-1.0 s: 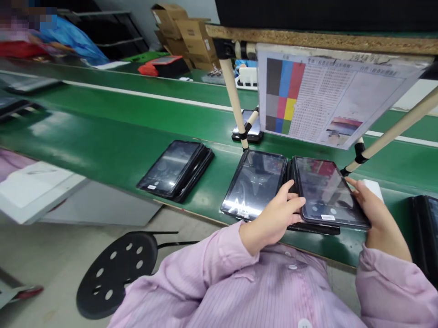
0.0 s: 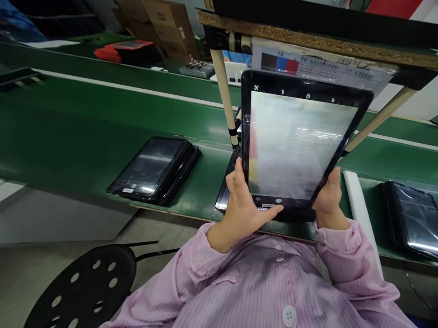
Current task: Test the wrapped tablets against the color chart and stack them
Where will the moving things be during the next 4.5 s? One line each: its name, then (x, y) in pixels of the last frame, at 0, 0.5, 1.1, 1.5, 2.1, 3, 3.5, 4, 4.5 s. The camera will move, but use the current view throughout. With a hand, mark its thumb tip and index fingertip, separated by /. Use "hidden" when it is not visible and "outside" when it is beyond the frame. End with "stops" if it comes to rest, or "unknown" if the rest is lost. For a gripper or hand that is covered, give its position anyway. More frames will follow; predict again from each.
black tablet in plastic wrap: (299, 143) (296, 144) (289, 172) (308, 184) (304, 187) (304, 187) (306, 188) (308, 186) (250, 183)
left hand: (283, 204)/(238, 157) (285, 209)/(235, 160) (250, 180)/(245, 162) (276, 184)/(271, 171) (243, 182)/(251, 174) (251, 190)/(261, 183) (292, 206)/(287, 185) (292, 202)/(288, 182) (229, 181)/(228, 169)

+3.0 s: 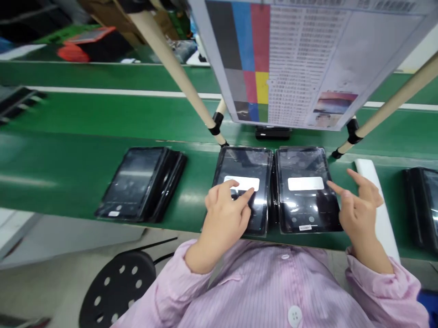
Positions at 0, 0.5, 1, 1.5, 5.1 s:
black tablet in plastic wrap: (307, 190) (308, 188) (310, 190) (242, 191) outside
black tablet in plastic wrap: hidden hidden hidden (305, 192) (298, 183)
left hand: (240, 202)/(253, 190) (292, 215)/(285, 188) (291, 214)/(286, 187) (213, 194)/(215, 175) unknown
right hand: (344, 190)/(328, 183) (335, 181)/(327, 170) (346, 182)/(341, 168) (258, 186)/(275, 172) (337, 237)/(331, 209)

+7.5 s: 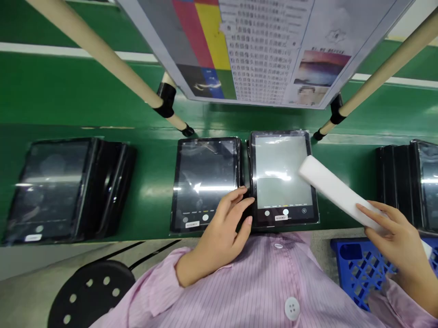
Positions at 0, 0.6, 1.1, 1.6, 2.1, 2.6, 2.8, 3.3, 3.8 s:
black tablet in plastic wrap: (283, 179) (282, 177) (285, 178) (290, 180) (277, 131) (261, 129) (263, 126) (262, 133) (252, 140)
left hand: (245, 215)/(256, 198) (257, 213)/(250, 182) (264, 214)/(257, 183) (273, 195)/(273, 180) (255, 223)/(132, 191) (254, 220)/(123, 203) (257, 228)/(132, 198) (250, 231)/(141, 202) (246, 233)/(152, 197)
right hand: (368, 223)/(356, 207) (320, 198)/(329, 175) (309, 194)/(316, 168) (323, 172)/(315, 159) (341, 185)/(283, 162) (330, 190)/(274, 168) (327, 190)/(268, 158) (314, 209)/(270, 156) (305, 213)/(264, 158)

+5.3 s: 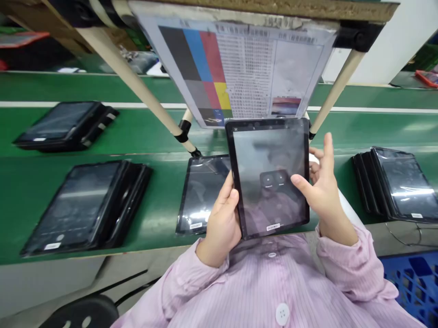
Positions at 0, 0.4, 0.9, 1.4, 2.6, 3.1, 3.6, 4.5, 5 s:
black tablet in plastic wrap: (270, 178) (269, 183) (270, 189) (273, 184) (415, 185) (399, 176) stops
black tablet in plastic wrap: hidden hidden hidden hidden (279, 180) (279, 180) (276, 182) (247, 152) (236, 144)
right hand: (284, 178)/(322, 135) (290, 187)/(303, 154) (289, 176)/(295, 158) (292, 172)/(293, 157) outside unknown

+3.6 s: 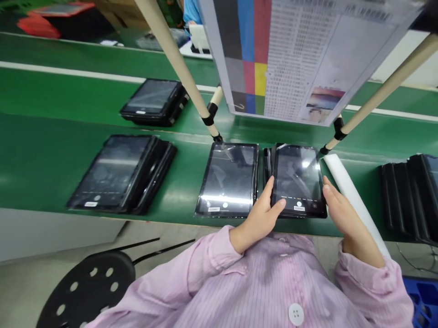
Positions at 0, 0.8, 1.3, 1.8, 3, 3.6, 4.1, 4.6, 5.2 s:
black tablet in plastic wrap: (298, 180) (286, 144) (277, 134) (270, 142) (299, 182) stops
black tablet in plastic wrap: (229, 179) (229, 179) (229, 179) (229, 179) (229, 179) (236, 181) (240, 177) (279, 135) (277, 135)
left hand: (285, 199)/(276, 177) (264, 206)/(206, 162) (266, 205)/(195, 166) (230, 208)/(201, 160) (278, 176)/(276, 171) (210, 196)/(205, 181) (218, 181)/(222, 175) (265, 206)/(201, 155) (269, 208)/(193, 165)
right hand: (323, 186)/(321, 177) (334, 164)/(294, 153) (324, 162)/(287, 147) (325, 164)/(293, 150) (336, 155)/(320, 150) (248, 184)/(252, 176) unknown

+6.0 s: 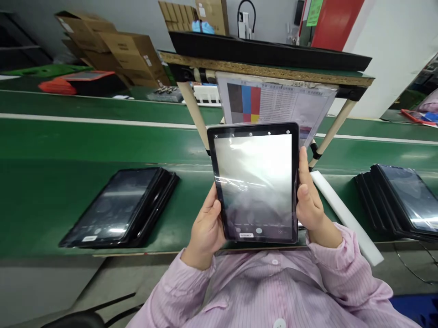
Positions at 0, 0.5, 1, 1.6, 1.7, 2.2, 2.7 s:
black tablet in plastic wrap: (255, 183) (246, 190) (236, 201) stops
left hand: (219, 197)/(217, 180) (214, 198)/(215, 187) (200, 198)/(196, 183) (229, 202)/(233, 196) (233, 203)/(237, 198) (244, 205)/(247, 201) (286, 207)/(279, 191)
right hand: (300, 184)/(295, 146) (282, 175)/(280, 150) (296, 193)/(289, 194) (308, 199)/(300, 197) (309, 199)/(300, 198) (315, 194)/(305, 191) (315, 186)/(309, 179)

